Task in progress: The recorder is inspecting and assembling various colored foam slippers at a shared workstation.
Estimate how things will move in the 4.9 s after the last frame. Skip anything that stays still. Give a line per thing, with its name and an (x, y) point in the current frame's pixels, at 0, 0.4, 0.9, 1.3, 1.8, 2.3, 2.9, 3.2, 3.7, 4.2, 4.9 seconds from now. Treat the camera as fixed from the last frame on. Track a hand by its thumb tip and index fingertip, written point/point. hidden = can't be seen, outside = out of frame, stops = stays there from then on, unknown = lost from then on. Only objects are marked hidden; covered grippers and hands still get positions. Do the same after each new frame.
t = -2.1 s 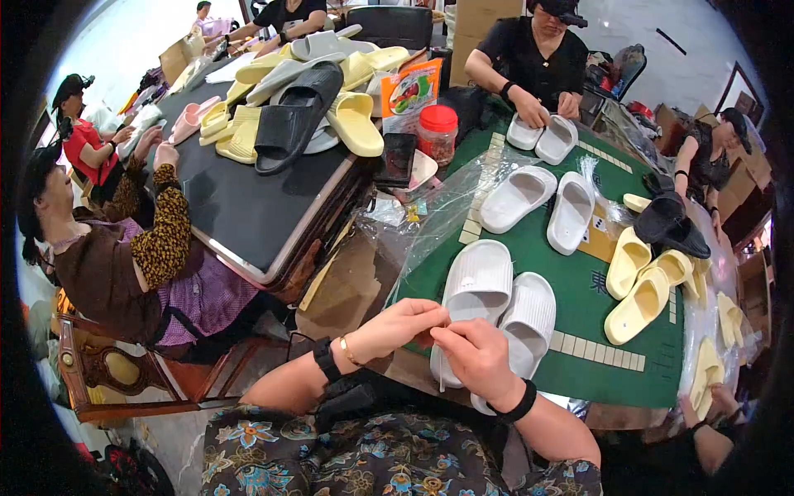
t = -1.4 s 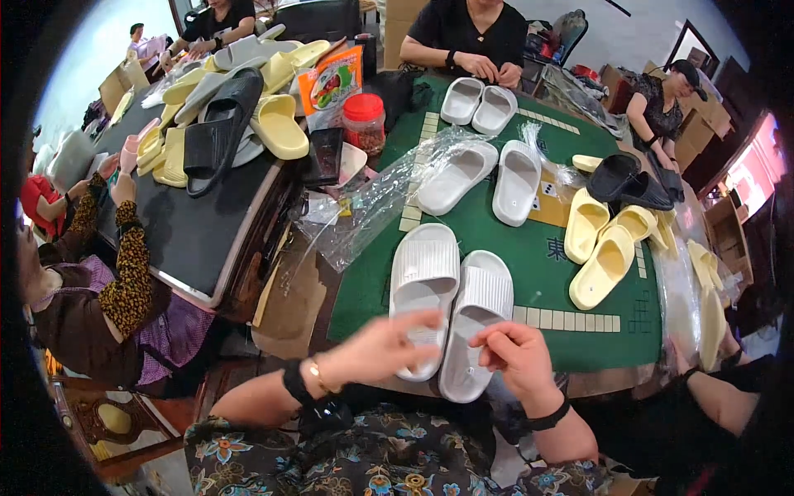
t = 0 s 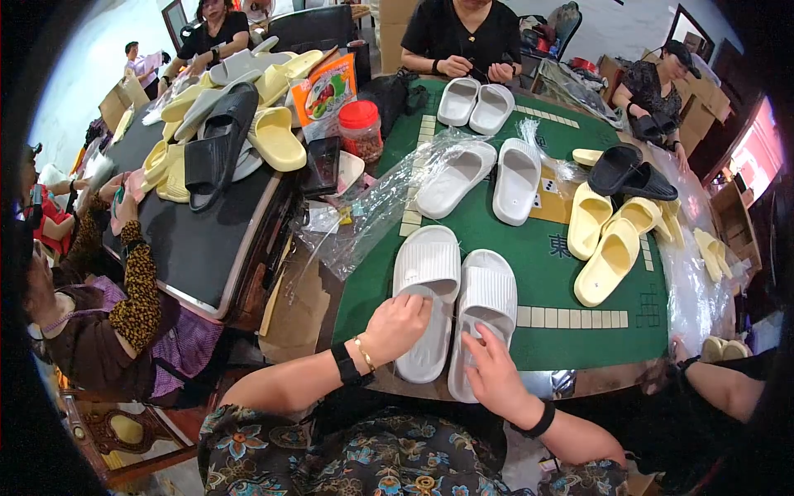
white foam slipper: (426, 298) (426, 298) (426, 298) (426, 298) (426, 298) (426, 298) (426, 298) (426, 298) (426, 298) (426, 298) (412, 327)
thin clear plastic tie: (449, 315) (464, 334) (452, 308) (458, 347) (455, 305) (462, 270) (462, 255) (470, 242) (472, 247) (486, 252) hidden
left hand: (418, 318)/(427, 299) (426, 334)/(446, 314) (418, 319)/(422, 309) (441, 365)/(429, 365) (432, 311)/(430, 303) (415, 255)/(406, 256) (411, 225)/(406, 225) (458, 225)/(451, 228) (465, 244)/(467, 242) (474, 254)/(475, 251) (470, 261)/(472, 247)
right hand: (470, 366)/(468, 338) (476, 348)/(487, 333) (473, 338)/(475, 323) (476, 343)/(479, 324) (476, 337)/(482, 314) (520, 277)/(519, 275) (503, 265)/(510, 262) (484, 237)/(489, 235) (478, 249)/(474, 245) (497, 247)/(495, 244) (678, 209)/(670, 204)

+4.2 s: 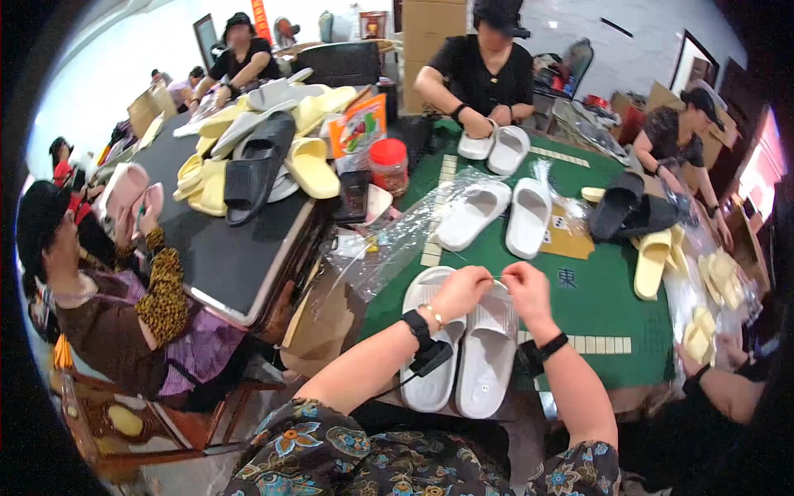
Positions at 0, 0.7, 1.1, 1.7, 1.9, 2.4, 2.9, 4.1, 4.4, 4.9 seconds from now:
white foam slipper: (434, 341) (429, 344) (418, 336) (418, 336) (418, 336) (470, 308) (613, 279) stops
white foam slipper: (488, 350) (504, 339) (496, 345) (496, 329) (495, 327) (514, 320) (645, 298) (638, 300) stops
black foam slipper: (251, 186) (251, 186) (251, 186) (254, 200) (253, 201) (254, 203) (274, 227) (434, 357) (433, 338) (441, 333)
black foam slipper: (267, 141) (267, 141) (267, 141) (267, 141) (261, 155) (257, 156) (290, 151) (490, 347) (484, 348) (488, 342)
left hand: (487, 283)/(487, 281) (483, 290)/(485, 277) (474, 269)/(474, 255) (241, 217)/(222, 227) (241, 217)/(234, 225) (252, 225)/(251, 219) (255, 242)/(258, 225) (416, 340)/(415, 300) (413, 332)/(411, 302) (469, 388)/(469, 392)
right hand: (508, 277)/(507, 274) (673, 236)/(666, 232) (701, 331)/(721, 312) (483, 318)/(499, 312) (472, 325)/(496, 315) (502, 305)/(510, 312) (598, 297)/(600, 296) (514, 343)/(528, 323) (499, 350)/(520, 325) (460, 325)/(449, 323)

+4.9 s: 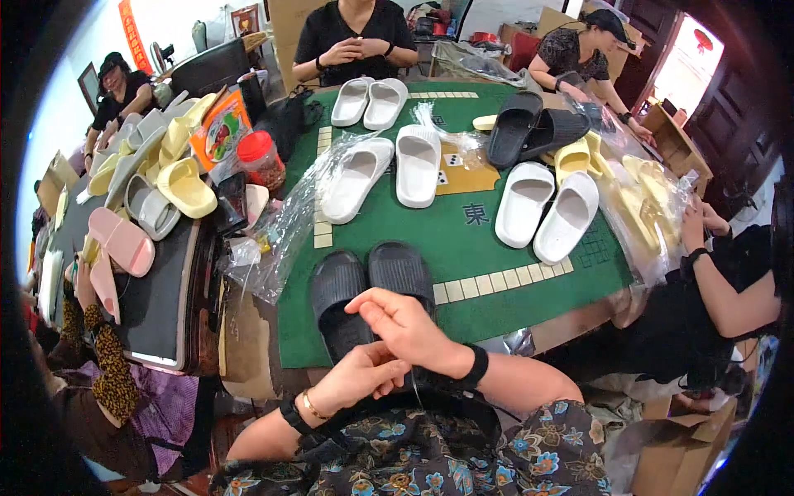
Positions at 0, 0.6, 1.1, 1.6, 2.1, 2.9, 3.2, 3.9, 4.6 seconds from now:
thin clear plastic tie: (416, 391) (407, 357) (368, 340) (385, 404) (368, 305) (368, 256) stops
left hand: (403, 363)/(407, 366) (420, 376)/(426, 385) (325, 322)/(344, 331) (371, 395)/(363, 419) (338, 309)/(337, 331) (336, 250)/(330, 243) (355, 258)/(355, 253) stops
right hand: (362, 305)/(352, 305) (374, 291)/(365, 280) (404, 352)/(408, 351) (411, 397)/(418, 396) (405, 315)/(401, 304) (399, 240)/(404, 239) (374, 258)/(377, 257) stops

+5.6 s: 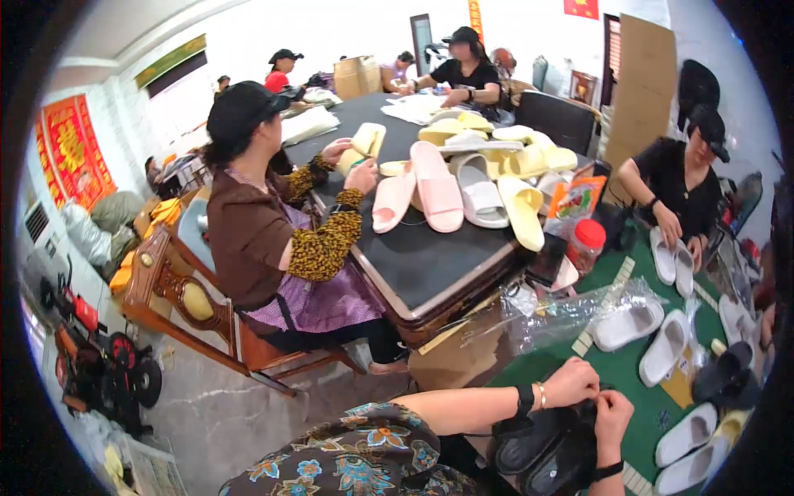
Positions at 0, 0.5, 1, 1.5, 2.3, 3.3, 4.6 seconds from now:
black foam slipper: (531, 436) (531, 436) (531, 436) (584, 436) hidden (698, 409) (698, 409)
black foam slipper: (564, 464) (564, 464) (576, 449) (671, 443) (701, 442) stops
pink foam slipper: (393, 201) (393, 201) (393, 201) (394, 196) (550, 253) (552, 449) (540, 417)
pink foam slipper: (435, 186) (435, 186) (435, 186) (435, 186) (515, 359) (593, 413) (578, 434)
left hand: (593, 394)/(590, 393) (595, 392)/(594, 388) (575, 344)/(578, 325) (401, 226)/(378, 211) (476, 280)/(480, 259) (534, 457)/(563, 431) (497, 353)/(498, 343)
right hand: (602, 398)/(601, 399) (602, 396)/(602, 393) (601, 411)/(609, 394) (693, 426)/(698, 410) (687, 410)/(695, 392) (605, 447)/(620, 433) (560, 454)/(566, 445)

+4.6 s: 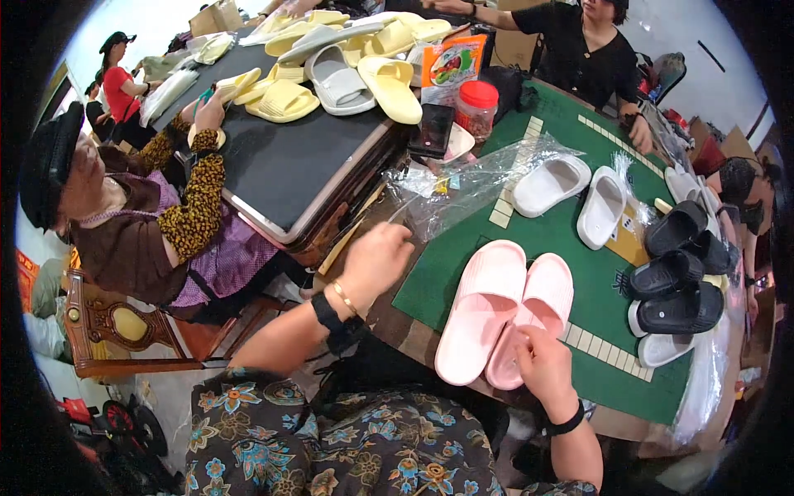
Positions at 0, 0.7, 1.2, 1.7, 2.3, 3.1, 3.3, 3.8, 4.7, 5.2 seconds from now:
pink foam slipper: (480, 312) (480, 312) (480, 312) (480, 312) (480, 312) (480, 312) (480, 312) (480, 312) (469, 306) (458, 307)
thin clear plastic tie: hidden (368, 212) (370, 210) (373, 207) (320, 143) (402, 303) (422, 339) (461, 405) hidden hidden
left hand: (409, 249)/(406, 238) (341, 244)/(338, 239) (345, 231)/(343, 232) (346, 230)/(344, 229) (315, 180)/(321, 190) (448, 392)/(460, 383) (458, 402)/(458, 392) (421, 397)/(429, 388) (455, 308)/(452, 280) (318, 148)/(291, 122)
right hand: (521, 344)/(524, 332) (529, 347)/(531, 336) (525, 350)/(527, 340) (523, 350)/(525, 341) (526, 348)/(528, 337) (504, 393)/(507, 385) (508, 397)/(501, 380) (482, 406)/(486, 396) (530, 338)/(536, 306) (528, 330)/(531, 304)

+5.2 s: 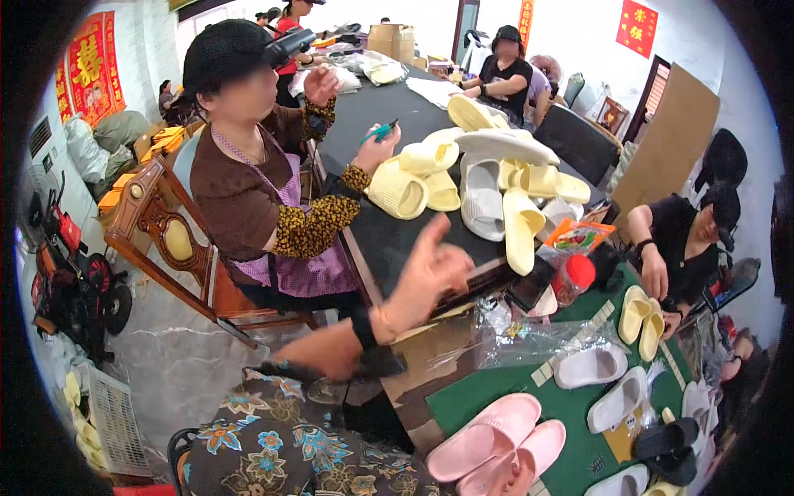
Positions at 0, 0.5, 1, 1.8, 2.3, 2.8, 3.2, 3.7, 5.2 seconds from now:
pink foam slipper: (484, 438) (484, 438) (484, 438) (480, 435) (482, 434) (478, 431) (468, 436) stops
left hand: (458, 268)/(445, 226) (408, 197)/(403, 190) (557, 389)/(567, 379) (515, 439)/(525, 425) (518, 438)/(526, 428) (512, 438)/(520, 429) (504, 399)/(512, 385) (504, 390)/(497, 387) (542, 426)/(540, 426)
right hand: (511, 471)/(525, 455) (506, 474)/(523, 456) (495, 473)/(515, 456) (496, 476)/(505, 464) (500, 473)/(507, 463) (500, 469)/(506, 458) (521, 484)/(527, 478) (481, 471)/(495, 459) (549, 455)/(562, 446)

